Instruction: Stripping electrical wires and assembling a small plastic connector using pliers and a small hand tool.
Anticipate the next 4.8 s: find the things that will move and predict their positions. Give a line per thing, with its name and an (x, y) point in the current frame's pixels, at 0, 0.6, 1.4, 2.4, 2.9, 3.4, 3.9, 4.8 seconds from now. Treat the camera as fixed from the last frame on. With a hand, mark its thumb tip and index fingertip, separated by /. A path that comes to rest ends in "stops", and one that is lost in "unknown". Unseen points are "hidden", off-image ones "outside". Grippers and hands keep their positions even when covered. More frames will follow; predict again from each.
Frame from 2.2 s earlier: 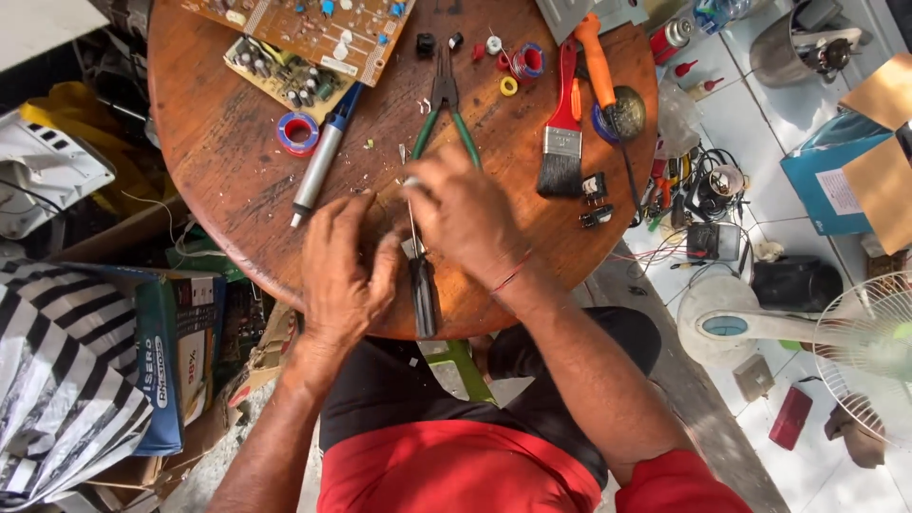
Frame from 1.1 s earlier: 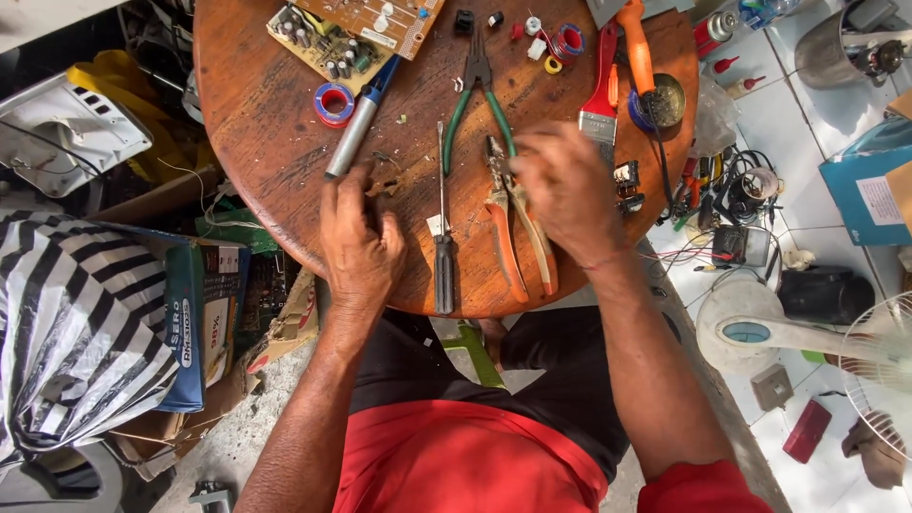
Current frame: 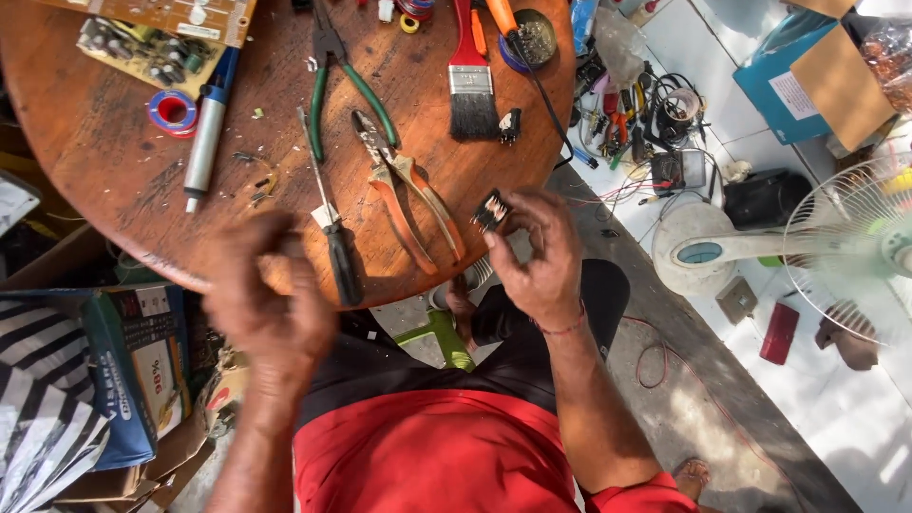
orange-handled cutting pliers: (403, 185) (403, 185) (403, 185) (398, 181) (457, 343) (456, 339) (449, 316) (437, 354)
small black component with copper coil: (492, 212) (478, 279) (450, 305) (310, 324) (326, 318) (350, 327) (345, 323) (342, 353)
left hand: (284, 240)/(291, 222) (467, 309)/(463, 268) (458, 321)/(439, 289) (312, 326)/(307, 296) (297, 327)/(320, 257) (324, 330)/(341, 269) (306, 301)/(335, 309) (270, 317)/(349, 332)
right hand: (491, 226)/(509, 195) (486, 302)/(508, 254) (480, 300)/(463, 285) (387, 225)/(413, 173) (436, 382)/(419, 363) (474, 335)/(456, 291) (474, 325)/(459, 277) (460, 371)/(442, 316)

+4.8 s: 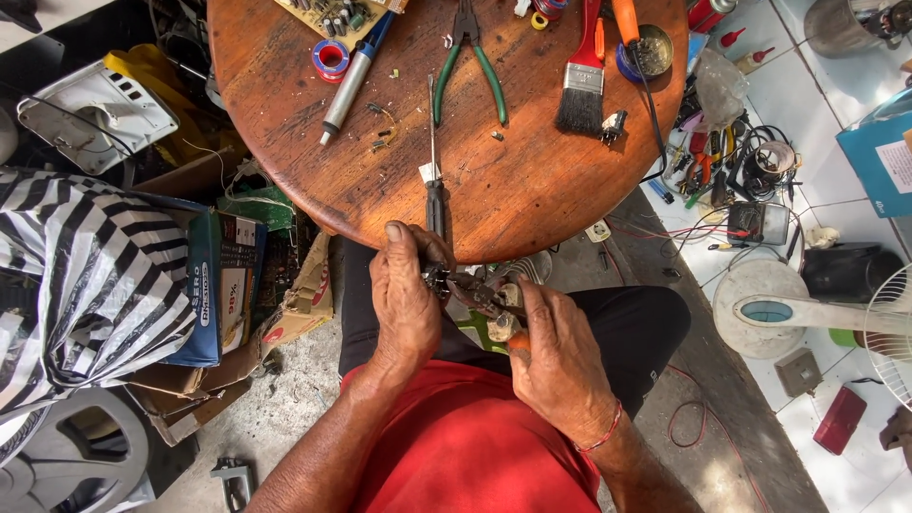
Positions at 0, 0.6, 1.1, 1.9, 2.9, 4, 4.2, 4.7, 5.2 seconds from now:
orange-handled cutting pliers: (504, 316) (496, 352) (522, 329) (514, 348) (542, 239) (536, 263) (531, 270) (535, 269) (536, 277)
small black component with copper coil: (437, 278) (426, 290) (460, 263) (450, 268) (452, 239) (462, 243) stops
left hand: (389, 228)/(443, 266) (416, 219)/(443, 277) (479, 284)/(484, 247) (455, 288)/(448, 265) (466, 253)/(457, 199) (460, 254)/(461, 216) (461, 257)/(462, 218) (466, 266)/(470, 225) (480, 265)/(476, 241)
right hand: (522, 338)/(521, 278) (495, 391)/(471, 367) (516, 371)/(504, 356) (519, 405)/(472, 357) (554, 282)/(565, 216) (553, 307)/(560, 231) (549, 311)/(555, 237) (557, 310)/(564, 235) (557, 315)/(561, 250)

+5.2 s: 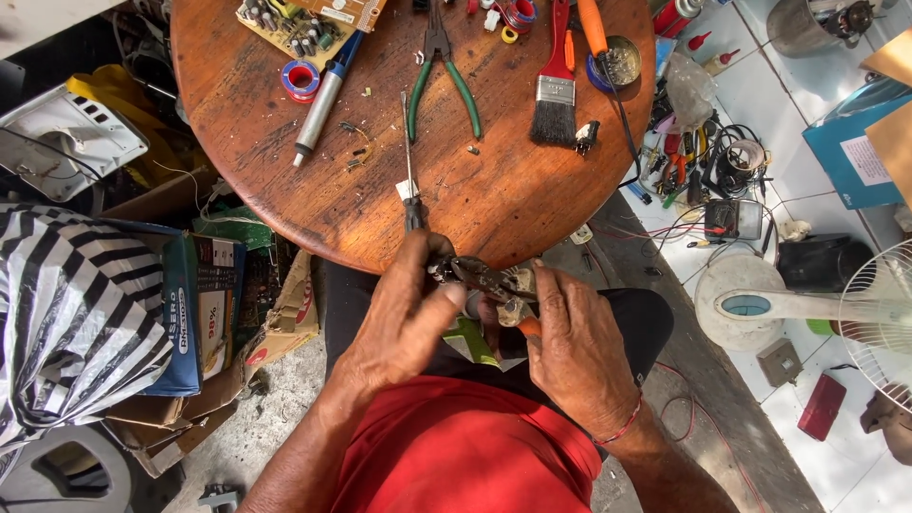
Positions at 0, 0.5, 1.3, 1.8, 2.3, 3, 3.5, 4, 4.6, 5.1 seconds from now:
orange-handled cutting pliers: (513, 294) (492, 306) (481, 348) (477, 337) (511, 271) (498, 285) (516, 277) (511, 303) (511, 298) (497, 309)
small black component with copper coil: (442, 269) (428, 274) (406, 293) (405, 280) (399, 259) (422, 247) (434, 233) (440, 247) (452, 264) (430, 273)
left hand: (455, 288)/(453, 261) (386, 224)/(435, 256) (381, 226)/(425, 267) (379, 222)/(415, 256) (349, 217)/(395, 235) (397, 224)/(432, 223) (432, 239)/(430, 217) (446, 264)/(427, 230) (452, 271)/(448, 246) (420, 252)/(436, 257)
right hand: (538, 327)/(537, 264) (516, 348)/(519, 278) (486, 402)/(462, 376) (485, 401)/(461, 372) (492, 320)/(482, 274) (519, 319)/(514, 252) (512, 320)/(517, 251) (524, 343)/(527, 269) (526, 344)/(537, 270) (519, 330)/(527, 274)

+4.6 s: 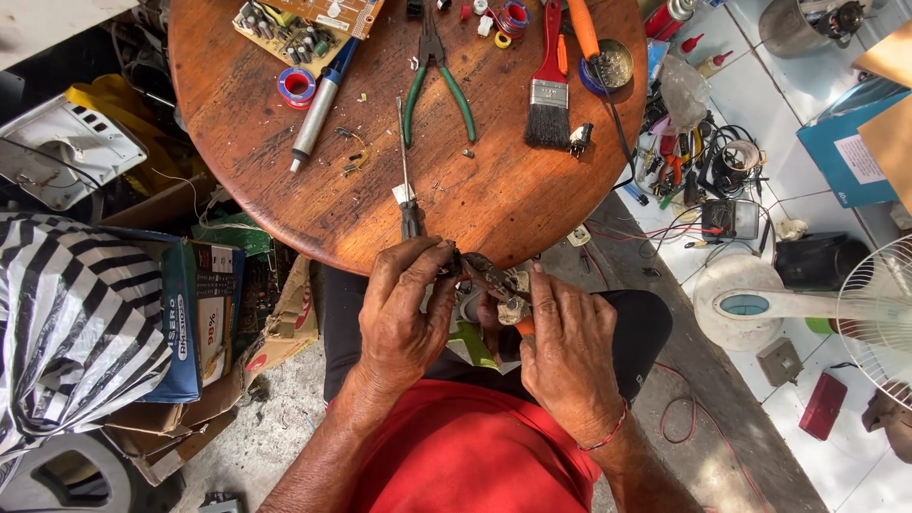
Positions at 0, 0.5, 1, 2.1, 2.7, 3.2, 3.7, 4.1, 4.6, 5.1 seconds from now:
orange-handled cutting pliers: (510, 299) (495, 311) (474, 342) (505, 261) (497, 296) (492, 297) (481, 308) (489, 350) (486, 347) (508, 299)
small black component with copper coil: (450, 265) (429, 275) (408, 284) (394, 265) (429, 261) (433, 267) (430, 274) (427, 293) (424, 286) (391, 265)
left hand: (450, 273)/(446, 247) (419, 254)/(435, 259) (382, 231)/(417, 270) (360, 216)/(402, 252) (393, 217)/(437, 248) (394, 232)/(419, 273) (388, 240)/(428, 265) (409, 232)/(443, 281) (407, 247)/(439, 280) (367, 220)/(409, 264)
right hand: (526, 345)/(535, 271) (518, 331)/(525, 276) (481, 379)/(464, 303) (491, 301)/(484, 263) (505, 333)/(505, 262) (517, 331)/(526, 263) (505, 343)/(507, 276) (496, 391)/(474, 378) (487, 395)/(472, 385) (505, 342)/(489, 305)

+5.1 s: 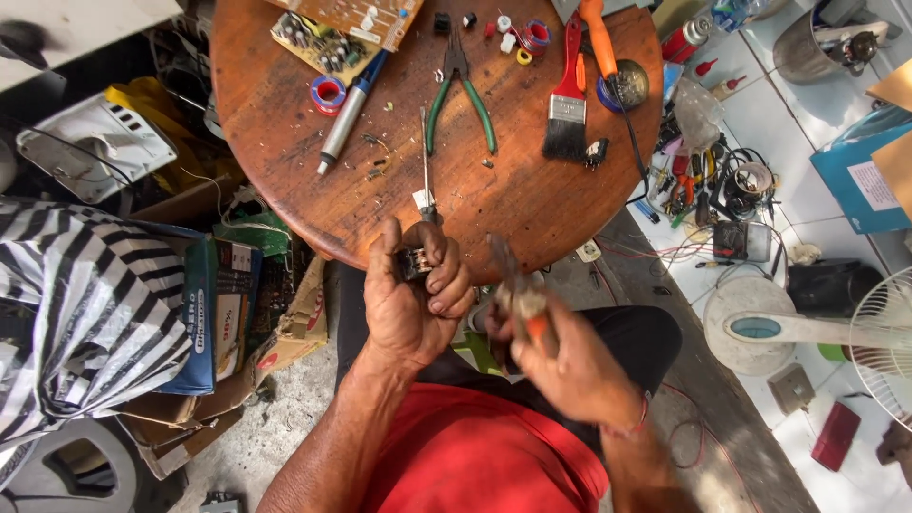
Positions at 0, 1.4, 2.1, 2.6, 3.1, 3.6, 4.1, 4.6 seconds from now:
orange-handled cutting pliers: (524, 302) (482, 234) (504, 202) (460, 165) stops
black-handled screwdriver: (428, 204) (428, 204) (428, 204) (428, 204) (421, 213) (456, 211) (455, 222) (437, 217)
small black component with copper coil: (413, 264) (413, 217) (406, 229) (394, 223) (396, 228) (405, 236) stops
left hand: (393, 220)/(431, 263) (412, 232)/(401, 204) (411, 232)/(399, 207) (399, 224)/(385, 201) (402, 248)/(386, 216) (405, 250)/(399, 235) (414, 256)/(389, 229) (414, 257)/(392, 232)
right hand: (518, 346)/(504, 309) (513, 284)/(503, 222) (517, 239)/(537, 187) (464, 262)/(422, 244) (456, 260)/(396, 250) (475, 252)/(490, 240) (476, 241)/(494, 191) (455, 233)/(463, 185)

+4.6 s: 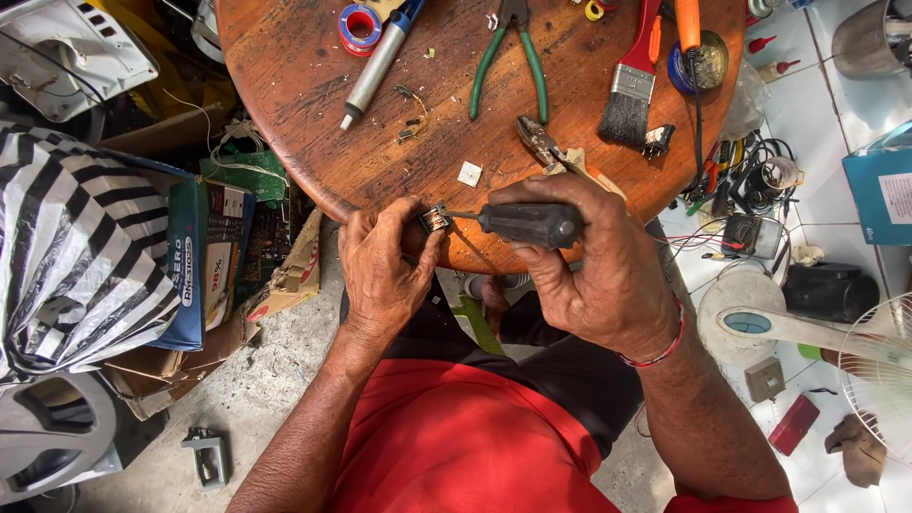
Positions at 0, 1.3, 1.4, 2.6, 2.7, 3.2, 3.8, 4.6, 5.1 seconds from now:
orange-handled cutting pliers: (563, 161) (568, 177) (570, 174) (728, 339) (593, 259) (567, 287) (584, 174) (563, 153) (563, 153)
black-handled screwdriver: (502, 219) (381, 194) (382, 195) (478, 202) (473, 207) (459, 223) (410, 229) (630, 245) (567, 112)
left hand: (438, 236)/(417, 206) (433, 215)/(438, 206) (433, 215)/(437, 205) (444, 229)/(437, 224) (444, 231)/(434, 238) (439, 236)/(429, 238) (428, 226)/(433, 214) (470, 262)/(431, 223) (421, 234)/(403, 203)
right hand: (518, 239)/(538, 184) (561, 226)/(600, 172) (561, 224)/(600, 171) (644, 381)/(657, 317) (582, 359)/(681, 252) (557, 365)/(632, 267) (566, 249)/(622, 175) (546, 250)/(551, 236) (558, 138)/(575, 115)

